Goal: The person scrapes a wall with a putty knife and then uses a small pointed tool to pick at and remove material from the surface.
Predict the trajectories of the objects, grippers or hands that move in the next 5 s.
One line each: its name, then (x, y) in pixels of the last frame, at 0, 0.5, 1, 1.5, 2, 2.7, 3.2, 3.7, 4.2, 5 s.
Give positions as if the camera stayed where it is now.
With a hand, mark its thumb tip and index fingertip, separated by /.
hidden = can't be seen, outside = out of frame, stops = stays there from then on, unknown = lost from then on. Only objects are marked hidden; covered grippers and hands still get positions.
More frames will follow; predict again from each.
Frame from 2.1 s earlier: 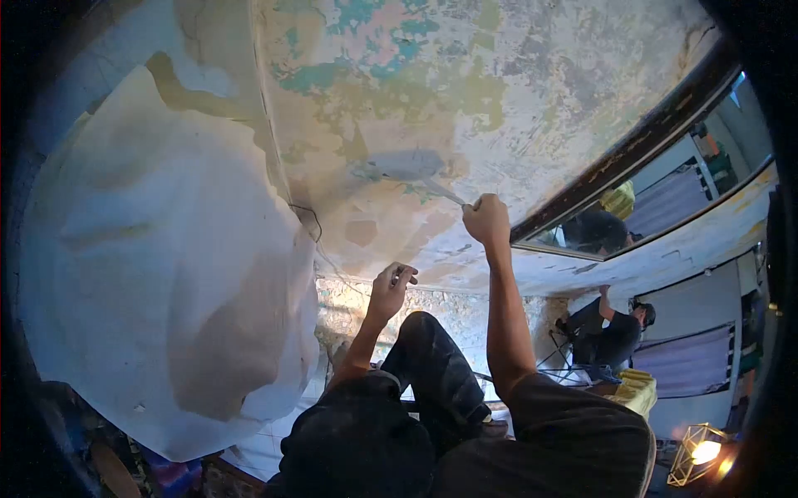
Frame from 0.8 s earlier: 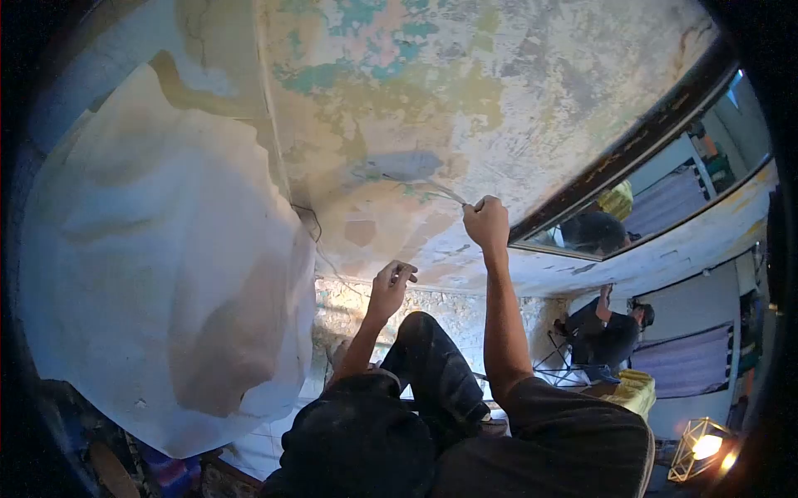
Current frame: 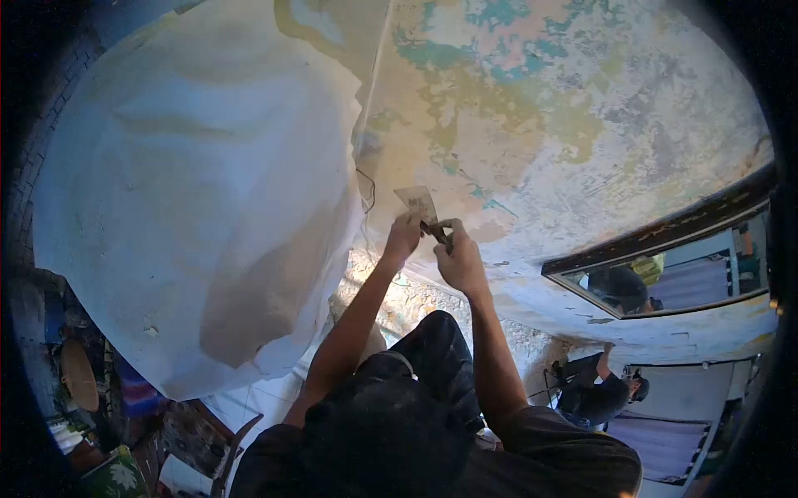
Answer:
metal putty knife with dark handle: (425, 214) (398, 179) (361, 156) (402, 146) (404, 182) (400, 176) (393, 182) (393, 179) (395, 182) (392, 190)
left hand: (417, 210)/(425, 224) (392, 161)/(398, 173) (363, 138)/(374, 149) (396, 182)/(400, 197) (399, 195)/(400, 208) (395, 211)/(396, 224) (394, 212)/(396, 224) (393, 214)/(393, 227) stops
right hand: (442, 245)/(444, 227) (392, 182)/(399, 178) (364, 156)/(376, 160) (423, 153)/(420, 152) (409, 197)/(413, 192) (404, 205)/(411, 206) (396, 203)/(403, 203) (394, 205)/(401, 206) (399, 206)/(406, 207) (402, 212)/(409, 212)

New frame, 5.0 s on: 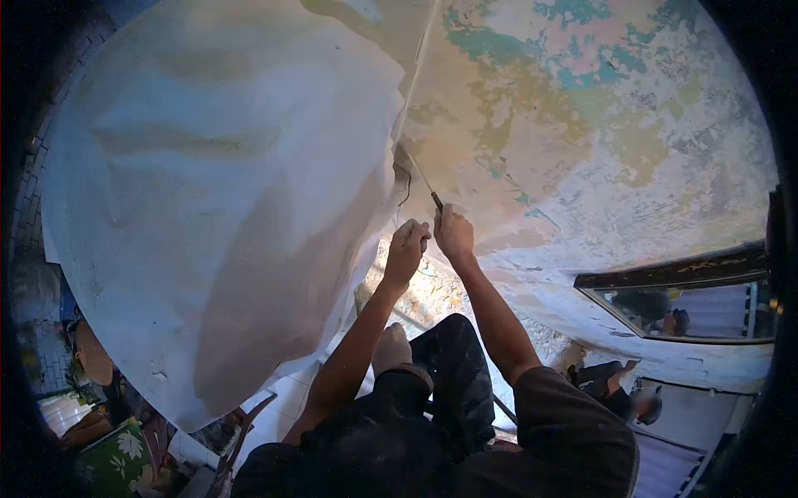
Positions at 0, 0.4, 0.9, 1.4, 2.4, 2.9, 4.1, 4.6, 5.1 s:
metal putty knife with dark handle: (430, 189) (459, 180) (446, 187) (437, 216) (448, 216) (454, 220) (442, 226) stops
left hand: (425, 224)/(425, 239) (424, 226)/(424, 240) (431, 228)/(431, 244) (433, 231)/(433, 246) (430, 235)/(430, 250) (432, 238)/(432, 253) stops
right hand: (440, 214)/(448, 215) (454, 208)/(461, 209) (448, 221)/(457, 222) (443, 242)/(453, 242) (442, 236)/(451, 238) (444, 238)/(453, 239) (435, 248)/(445, 250) stops

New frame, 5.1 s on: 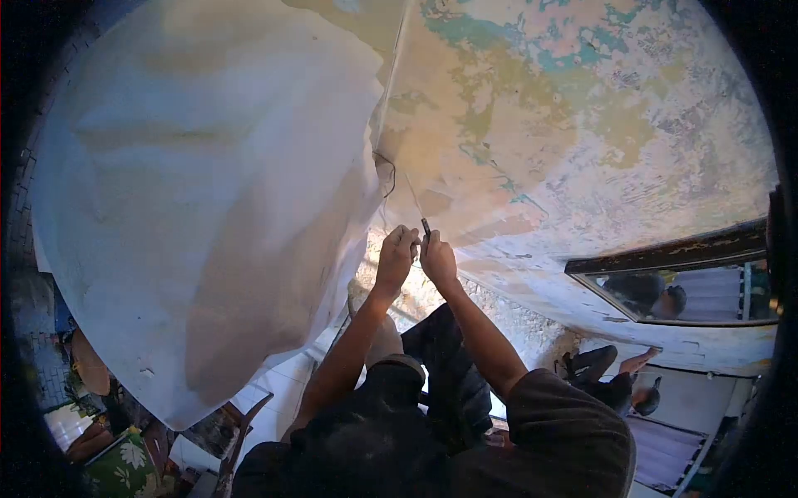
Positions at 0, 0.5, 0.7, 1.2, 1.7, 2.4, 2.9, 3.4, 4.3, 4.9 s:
metal putty knife with dark handle: (423, 217) (431, 208) (423, 205) (420, 215) (451, 198) (447, 183) (456, 183) (449, 181) (446, 174) (449, 160)
left hand: (413, 230)/(414, 245) (417, 232)/(417, 248) (417, 232)/(416, 247) (418, 234)/(416, 248) (444, 202)/(430, 205) (438, 215)/(434, 222) (430, 214)/(428, 219) (440, 218)/(437, 222) (458, 181)/(445, 187) (461, 175)/(450, 179)
right hand: (425, 239)/(434, 241) (429, 230)/(438, 233) (422, 232)/(432, 232) (419, 237)/(427, 238) (455, 224)/(460, 226) (448, 207)/(456, 214) (457, 208)/(465, 215) (452, 207)/(459, 216) (454, 206)/(461, 194) (459, 199)/(463, 170)

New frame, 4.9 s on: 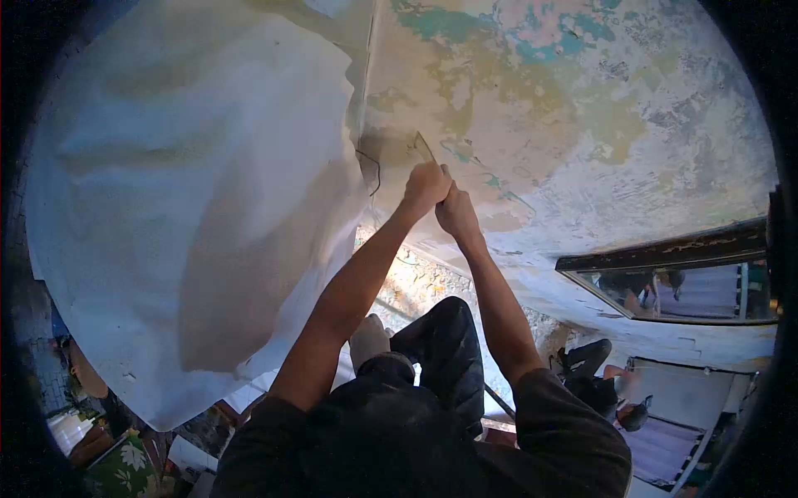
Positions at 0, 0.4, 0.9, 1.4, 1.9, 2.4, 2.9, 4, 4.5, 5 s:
metal putty knife with dark handle: (431, 158) (431, 156) (439, 164) (431, 161) (417, 166) (439, 163) (405, 164) (428, 167) (417, 165) (402, 153)
left hand: (444, 172)/(433, 177) (445, 172)/(437, 169) (445, 172)/(436, 181) (446, 171)/(439, 181) (419, 162)/(413, 170) (455, 174)/(448, 185) (410, 166)/(404, 168) (439, 178)/(431, 186) (425, 177)/(418, 183) (416, 169)/(410, 174)
right hand: (441, 197)/(445, 168) (441, 192)/(439, 176) (447, 204)/(451, 191) (438, 202)/(448, 199) (418, 194)/(427, 192) (448, 207)/(457, 203) (413, 189)/(421, 187) (435, 207)/(441, 206) (423, 204)/(429, 202) (420, 189)/(427, 184)

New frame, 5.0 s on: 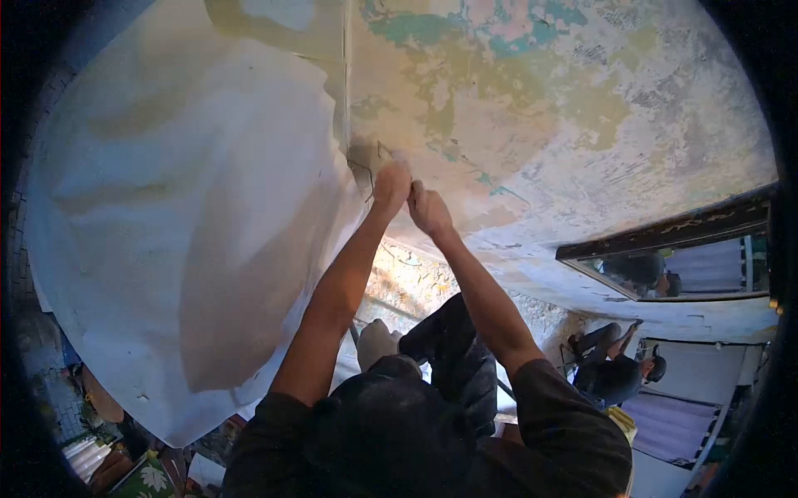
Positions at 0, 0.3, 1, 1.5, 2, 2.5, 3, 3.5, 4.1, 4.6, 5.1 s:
metal putty knife with dark handle: (390, 158) (413, 164) (412, 160) (422, 161) (409, 168) (439, 210) (446, 237) (439, 238) (435, 239) (398, 216) (386, 222)
left hand: (406, 172)/(401, 178) (424, 174)/(418, 184) (425, 174)/(420, 179) (435, 178)/(431, 182) (420, 176)/(411, 187) (417, 183)/(409, 164) (420, 189)/(399, 159) (417, 188)/(395, 156) (415, 187)/(399, 157) (364, 201)/(363, 201) (350, 229)/(352, 228)
right hand: (412, 192)/(418, 187) (425, 204)/(430, 203) (429, 200)/(433, 197) (439, 201)/(444, 204) (422, 205)/(426, 206) (445, 229)/(447, 230) (452, 256)/(452, 257) (447, 257)/(446, 258) (442, 259)/(443, 260) (410, 240)/(417, 237) (422, 240)/(421, 230)

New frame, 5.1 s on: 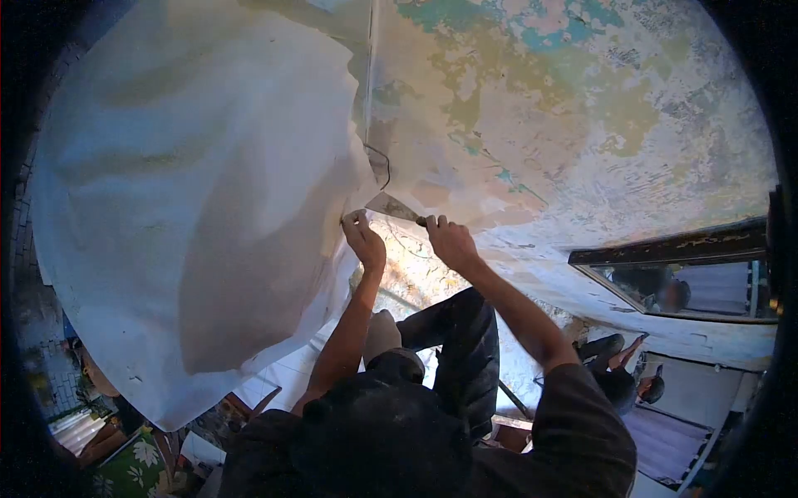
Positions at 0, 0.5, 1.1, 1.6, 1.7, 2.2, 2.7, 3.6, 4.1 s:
metal putty knife with dark handle: (401, 212) (409, 210) (432, 219) (441, 174) (438, 179) (449, 174) (446, 192) (440, 177) (429, 185)
left hand: (363, 216)/(365, 215) (350, 220)/(337, 214) (375, 212)/(375, 214) (454, 180)/(442, 189) (442, 173)/(431, 179) (465, 185)/(457, 194) (439, 172)/(432, 183) (445, 177)/(441, 182) (428, 168)/(423, 172)
right hand: (437, 233)/(437, 222) (439, 227)/(441, 214) (440, 243)/(447, 242) (453, 212)/(462, 216) (440, 202)/(450, 204) (462, 214)/(471, 216) (449, 212)/(459, 216) (447, 207)/(451, 206) (431, 194)/(434, 197)

